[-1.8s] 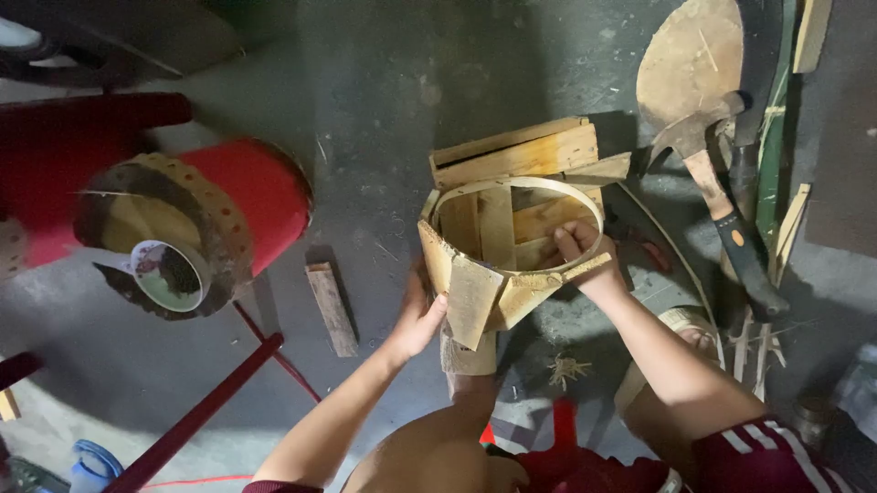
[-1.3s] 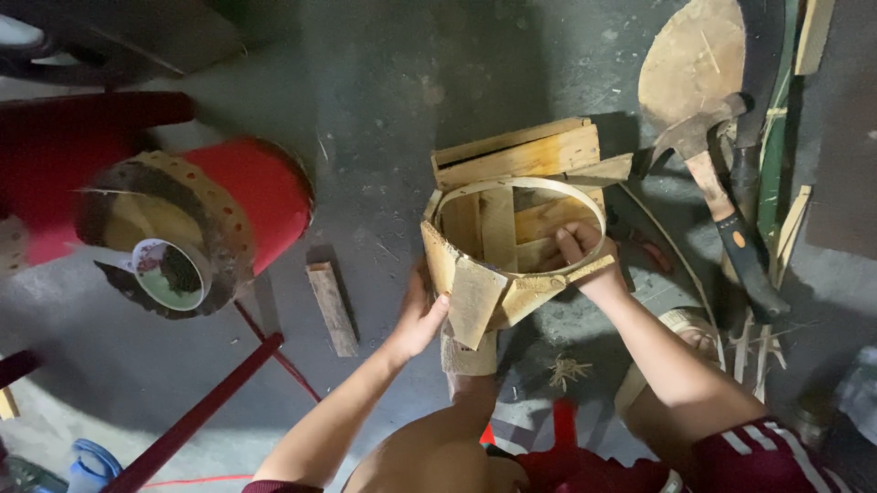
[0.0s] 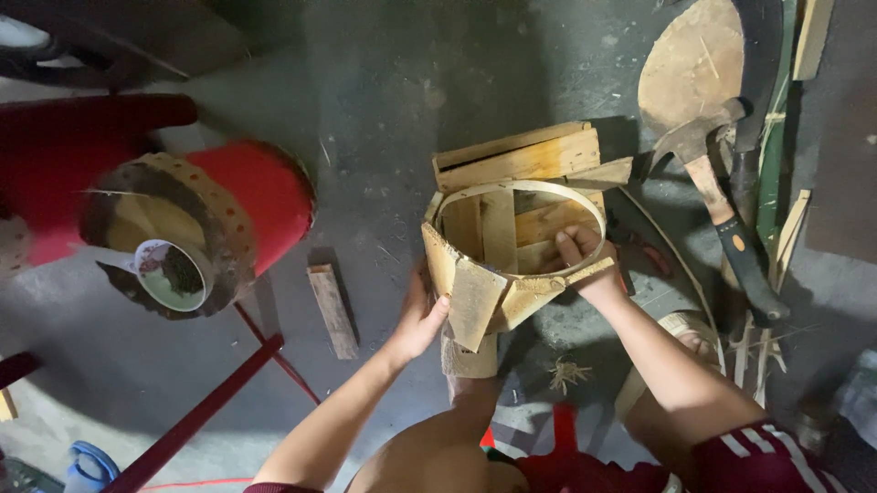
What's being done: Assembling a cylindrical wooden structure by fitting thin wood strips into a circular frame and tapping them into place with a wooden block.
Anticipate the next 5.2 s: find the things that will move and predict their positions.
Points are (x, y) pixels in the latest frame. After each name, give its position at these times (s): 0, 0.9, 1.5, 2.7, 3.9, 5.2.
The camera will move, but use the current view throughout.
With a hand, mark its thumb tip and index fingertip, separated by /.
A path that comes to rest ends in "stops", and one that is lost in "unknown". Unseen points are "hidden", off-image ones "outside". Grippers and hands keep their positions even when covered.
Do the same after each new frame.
round hoop frame with wooden slats: (507, 260) (513, 274) (514, 266) (497, 257) (497, 238) (471, 259)
left hand: (451, 293)/(429, 253) (445, 293)/(434, 255) (442, 288)/(439, 252) (421, 284)/(424, 248) (189, 266)/(177, 271) (458, 325)/(460, 319)
right hand: (551, 238)/(547, 247) (565, 264)/(541, 238) (569, 236)/(563, 217) (534, 282)/(533, 262) (544, 259)/(540, 239) (511, 322)/(514, 309)

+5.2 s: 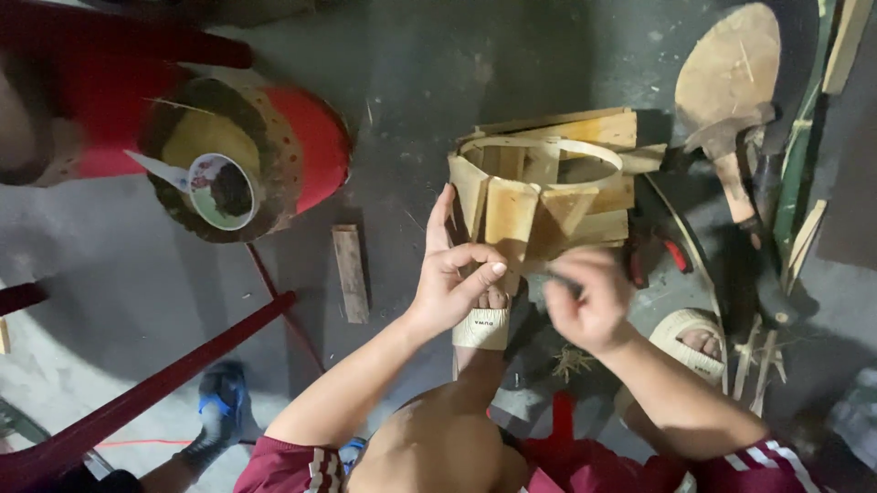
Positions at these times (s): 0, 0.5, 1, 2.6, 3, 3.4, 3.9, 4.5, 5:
round hoop frame with wooden slats: (523, 203) (523, 195) (524, 194) (526, 181) (525, 201) (513, 221) (510, 250) (500, 259) (508, 268)
pale wooden slat: hidden hidden hidden hidden (842, 86) (613, 170) (568, 167) (565, 149) (565, 149)
left hand: (502, 266)/(505, 261) (497, 267)/(500, 261) (493, 260)/(468, 211) (524, 238)/(499, 194) (504, 268)/(475, 239) (485, 298)/(458, 268) (471, 342)/(457, 304) (445, 346)/(437, 321) (455, 354)/(440, 324)
right hand: (549, 274)/(556, 259) (499, 271)/(505, 261) (654, 202)/(652, 221) unknown

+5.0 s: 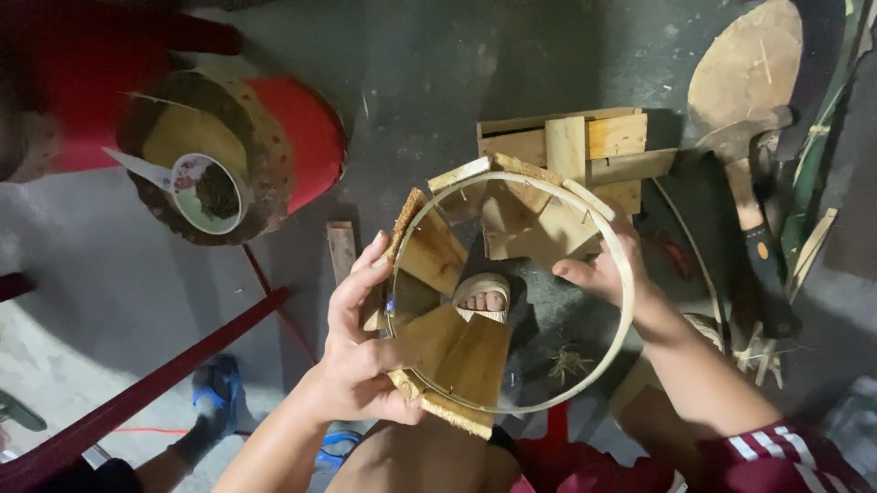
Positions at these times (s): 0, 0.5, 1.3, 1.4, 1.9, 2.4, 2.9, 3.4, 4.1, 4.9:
round hoop frame with wooden slats: (500, 288) (516, 293) (519, 298) (520, 298) (521, 298) (522, 301) (511, 236) (517, 219) stops
left hand: (437, 389)/(422, 355) (450, 398)/(430, 364) (442, 407)/(423, 371) (445, 405)/(425, 373) (446, 407)/(419, 374) (446, 409)/(413, 375) (496, 239)/(466, 213) (500, 189)/(463, 179) (487, 174)/(462, 183) (513, 176)/(478, 193)
right hand: (556, 268)/(580, 201) (559, 232)/(555, 210) (572, 226)/(566, 209) (572, 224)/(569, 203) (575, 224)/(570, 203) (575, 227)/(571, 207) (561, 213)/(558, 206) (566, 204)/(567, 211) (557, 210)/(559, 210) (566, 207)/(570, 207)

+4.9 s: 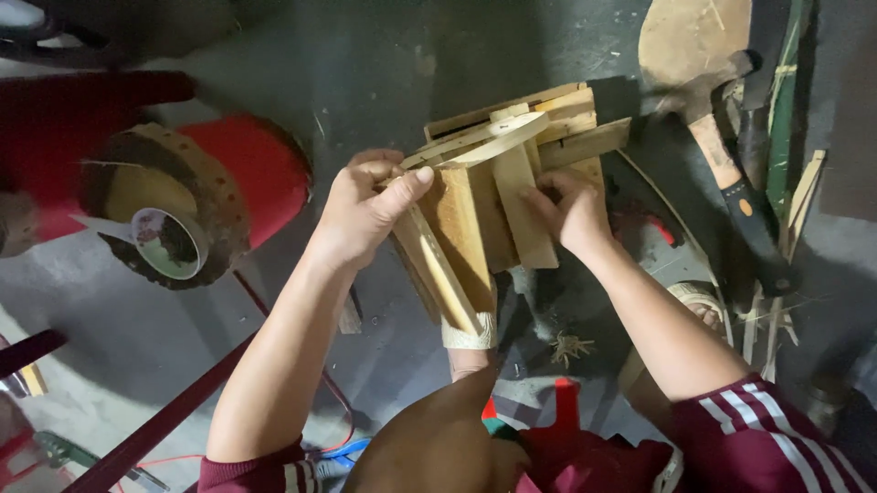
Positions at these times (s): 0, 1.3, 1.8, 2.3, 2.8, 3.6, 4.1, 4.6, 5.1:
round hoop frame with wooden slats: (473, 215) (470, 211) (471, 211) (472, 204) (478, 206) (480, 204) (468, 198) (488, 194) (482, 197)
pale wooden slat: (517, 130) (517, 130) (528, 144) (540, 157) (550, 169) (542, 148) stops
left hand: (438, 175)/(418, 197) (449, 153)/(427, 180) (437, 150)/(410, 191) (450, 149)/(420, 191) (449, 158)/(425, 188) (431, 230)/(365, 149) (470, 282)/(402, 215) (464, 270)/(407, 206) (457, 261)/(405, 189)
right hand: (531, 189)/(538, 188) (529, 183)/(538, 184) (538, 175)/(548, 175) (529, 183)/(540, 178) (564, 178)/(569, 175) (471, 249)/(494, 247) (527, 192)/(541, 223) (541, 194)/(549, 192) (517, 211)/(525, 209)

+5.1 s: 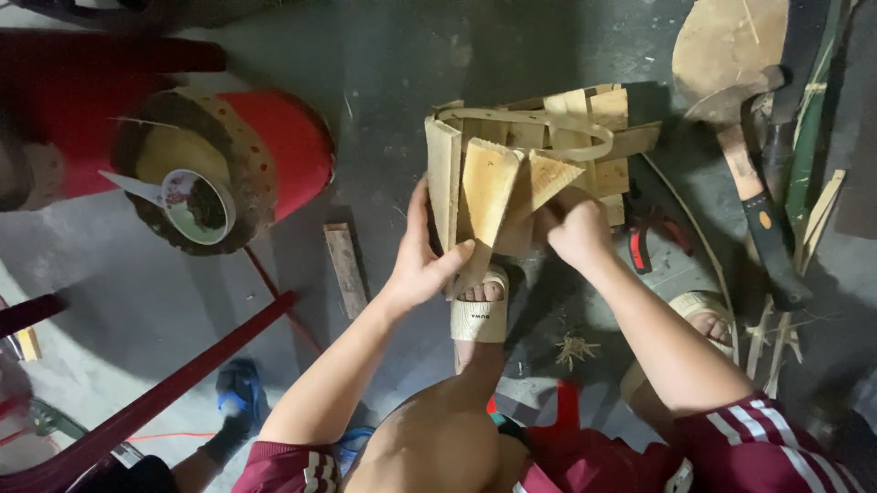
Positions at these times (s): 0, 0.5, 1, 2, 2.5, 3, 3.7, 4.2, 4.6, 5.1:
round hoop frame with wooden slats: (504, 185) (507, 184) (501, 183) (488, 173) (504, 166) (505, 173) (499, 162) (501, 164) (522, 168) (526, 160)
pale wooden slat: (571, 137) (571, 137) (571, 137) (567, 161) (584, 144) (578, 149) (581, 156) (583, 149) (585, 144) (558, 136)
left hand: (477, 245)/(431, 169) (473, 244)/(429, 172) (489, 246)/(432, 163) (465, 234)/(415, 166) (472, 252)/(426, 175) (485, 260)/(427, 176) (459, 244)/(422, 168) (478, 261)/(424, 179) (460, 243)/(431, 184) (509, 73)/(509, 72)
right hand: (536, 204)/(542, 203) (526, 218)/(528, 244) (541, 216)/(548, 244) (562, 186)/(575, 180) (600, 112)/(604, 108) (568, 130)/(584, 85) (562, 111)/(567, 97) (569, 129)/(580, 99) (609, 112)/(601, 111) (586, 108)/(583, 99)

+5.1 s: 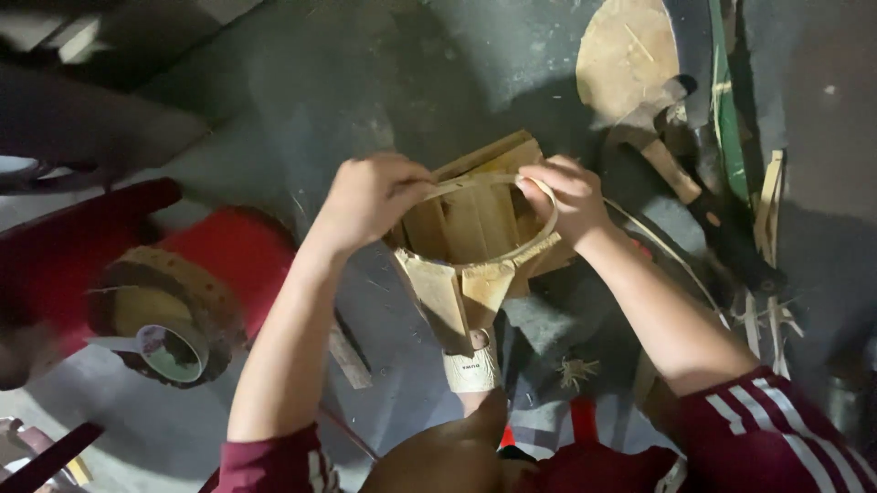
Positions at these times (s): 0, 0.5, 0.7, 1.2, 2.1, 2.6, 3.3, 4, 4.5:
round hoop frame with wooden slats: (473, 249) (482, 251) (485, 255) (489, 256) (495, 261) (498, 262) (501, 260) (489, 263) (502, 262)
left hand: (431, 186)/(433, 181) (459, 185)/(464, 179) (464, 188)/(468, 182) (483, 186)/(479, 180) (484, 182)/(484, 179) (492, 189)/(484, 180) (488, 192)/(486, 175) (476, 182)/(477, 183) (470, 185)/(472, 169)
right hand: (521, 182)/(518, 173) (524, 178)/(519, 170) (523, 181)/(520, 171) (524, 184)/(520, 175) (536, 233)/(521, 219) (503, 233)/(513, 188) (568, 209)/(565, 197) (494, 175)/(479, 168) (502, 176)/(505, 177)

